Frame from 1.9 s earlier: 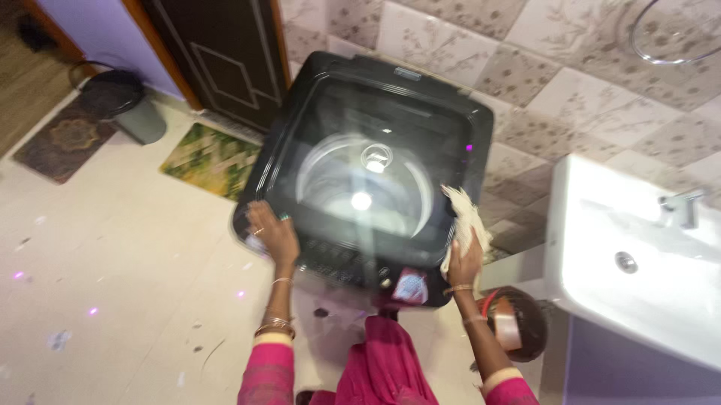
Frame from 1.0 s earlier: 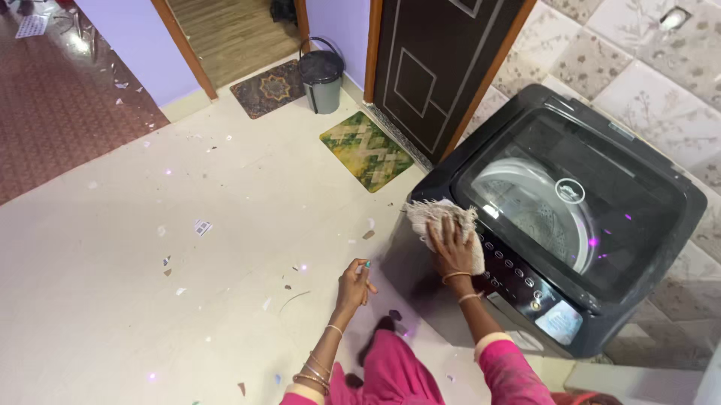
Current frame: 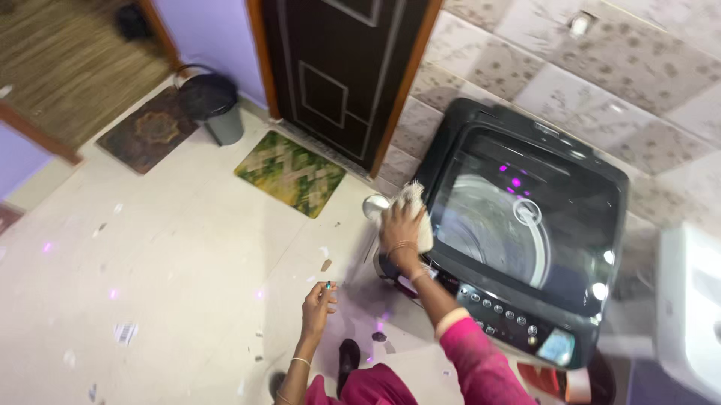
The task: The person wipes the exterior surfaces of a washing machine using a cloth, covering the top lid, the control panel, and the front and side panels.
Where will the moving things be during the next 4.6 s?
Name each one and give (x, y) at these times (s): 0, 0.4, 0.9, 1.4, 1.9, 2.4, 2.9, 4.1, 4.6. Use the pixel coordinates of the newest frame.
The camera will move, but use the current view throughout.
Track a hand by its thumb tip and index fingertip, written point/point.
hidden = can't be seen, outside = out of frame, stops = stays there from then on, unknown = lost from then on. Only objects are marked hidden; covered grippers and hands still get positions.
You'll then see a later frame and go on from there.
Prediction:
cream fringed cloth: (408, 217) (429, 288) (410, 275) (449, 149) (467, 127) (424, 227) (510, 291) (487, 161) (544, 296)
left hand: (329, 286)/(336, 286) (338, 267)/(345, 270) (360, 245)/(367, 239) (426, 239)/(407, 212) (431, 235)/(410, 206) (389, 217)/(381, 206) (431, 228)/(419, 204) (437, 228)/(423, 196) (434, 224)/(413, 196)
right hand: (384, 232)/(388, 208) (415, 309)/(416, 284) (392, 297)/(396, 268) (430, 161)/(430, 143) (446, 133)/(454, 115) (398, 245)/(405, 215) (490, 308)/(507, 290) (469, 177)/(480, 153) (520, 300)/(543, 288)

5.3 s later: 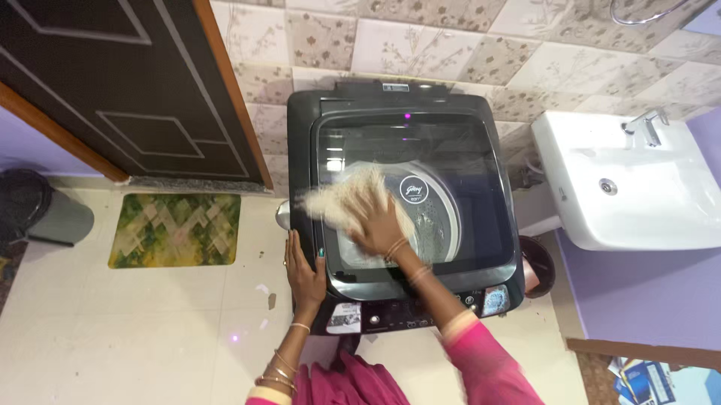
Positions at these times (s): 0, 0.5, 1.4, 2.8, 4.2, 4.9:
cream fringed cloth: (355, 205) (474, 154) (399, 257) (310, 113) (521, 237) (342, 293)
left hand: (322, 252)/(293, 232) (319, 252)/(296, 233) (315, 247)/(289, 229) (321, 263)/(301, 239) (328, 249)/(308, 228) (271, 294)/(286, 281)
right hand: (346, 231)/(345, 201) (456, 163)/(465, 141) (390, 288)/(384, 251) (296, 126)/(293, 105) (518, 246)/(528, 241) (325, 321)/(333, 294)

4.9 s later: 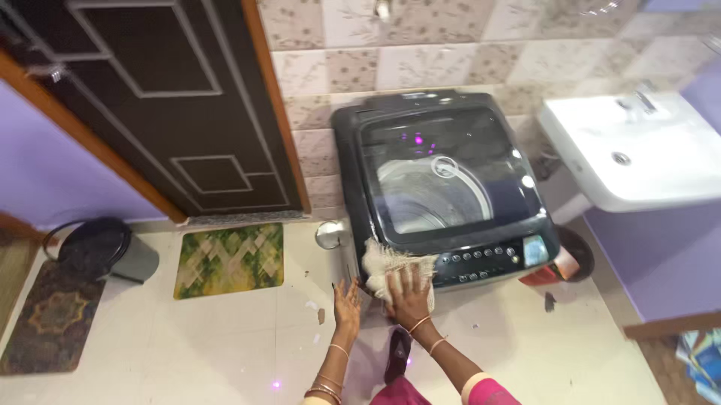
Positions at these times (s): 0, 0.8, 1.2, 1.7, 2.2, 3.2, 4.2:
cream fringed cloth: (397, 273) (339, 145) (366, 122) (470, 105) (515, 152) (373, 191) (481, 186)
left hand: (334, 284)/(344, 275) (387, 220)/(357, 204) (393, 202)/(360, 188) (391, 205)/(360, 190) (393, 201)/(361, 185) (375, 239)/(353, 221) (387, 246)/(362, 222)
right hand: (385, 301)/(389, 273) (328, 166)/(323, 150) (358, 130)/(357, 114) (464, 105)/(468, 95) (513, 160)/(523, 146) (360, 210)/(355, 186) (456, 196)/(469, 177)

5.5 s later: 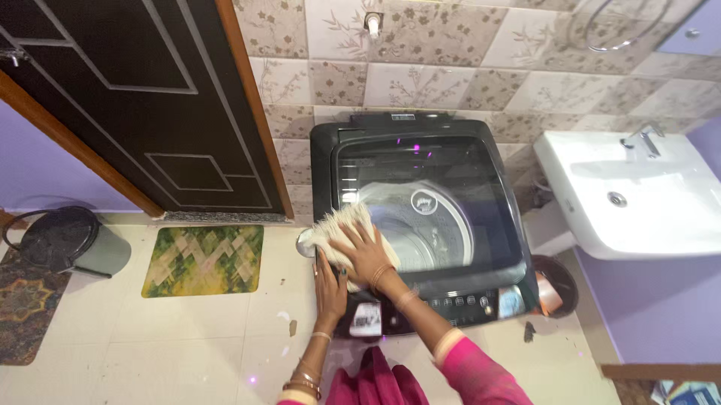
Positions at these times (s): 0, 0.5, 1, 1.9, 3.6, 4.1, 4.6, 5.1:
cream fringed cloth: (350, 239) (483, 265) (352, 284) (355, 301) hidden hidden (451, 317) (376, 331)
left hand: (346, 269)/(319, 248) (288, 375)/(278, 353) outside (346, 386)/(338, 373) unknown
right hand: (342, 269)/(330, 240) (464, 287)/(473, 259) (335, 311)/(330, 285) (360, 324)/(341, 319) unknown

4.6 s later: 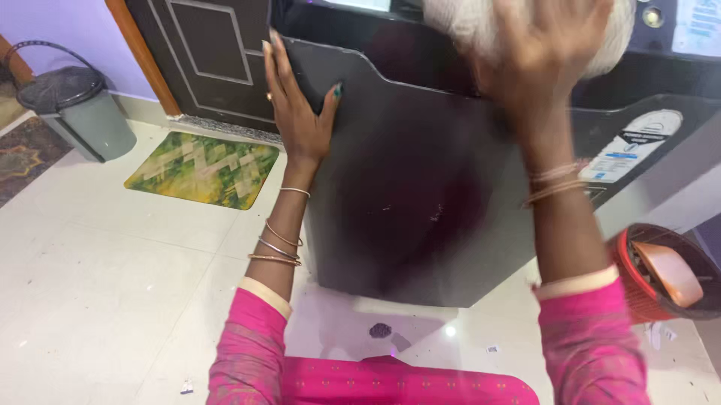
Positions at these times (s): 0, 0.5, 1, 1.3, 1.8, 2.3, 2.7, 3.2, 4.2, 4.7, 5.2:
cream fringed cloth: (530, 28) (379, 253) (460, 75) (388, 209) (532, 110) (376, 21) (705, 36) (421, 8) (642, 177) (512, 242) (644, 131)
left hand: (343, 83)/(276, 43) (330, 97)/(280, 55) (316, 98)/(275, 59) (312, 100)/(274, 60) (311, 99)/(273, 60) (302, 100)/(265, 64) (303, 99)/(265, 63) (305, 97)/(266, 63) (306, 101)/(273, 70) stops
right hand: (455, 53)/(482, 1) (376, 269)/(366, 252) (404, 127)/(419, 91) (379, 225)/(372, 207) (463, 121)/(516, 99) (337, 67)/(358, 4) (656, 49)/(704, 10) (374, 20)/outside (610, 173)/(665, 176) (507, 236)/(539, 242) (579, 139)/(652, 124)

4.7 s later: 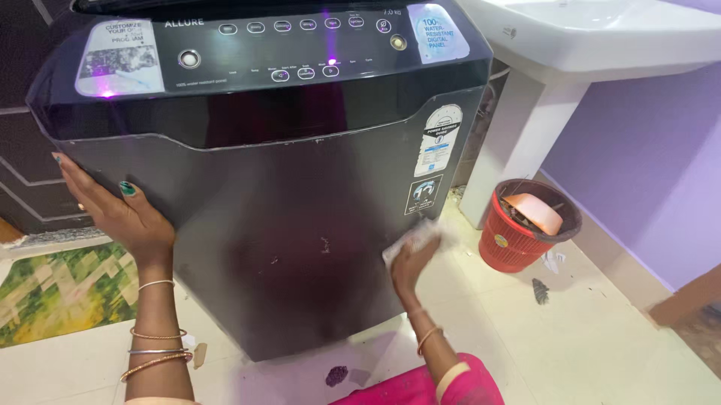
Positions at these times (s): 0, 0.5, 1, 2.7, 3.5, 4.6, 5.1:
cream fringed cloth: (413, 241) (459, 120) (248, 170) (307, 209) (293, 234) (100, 143) (437, 115)
left hand: (130, 183)/(65, 163) (121, 185)/(58, 166) (117, 188)/(54, 168) (144, 203)/(150, 212) (142, 201)/(98, 181) (159, 193)/(105, 173) (121, 196)/(63, 177)
right hand: (407, 237)/(435, 232) (417, 140)/(462, 113) (251, 221)/(239, 181) (301, 243)/(297, 213) (280, 265)/(284, 241) (95, 209)/(67, 156) (404, 160)/(426, 121)

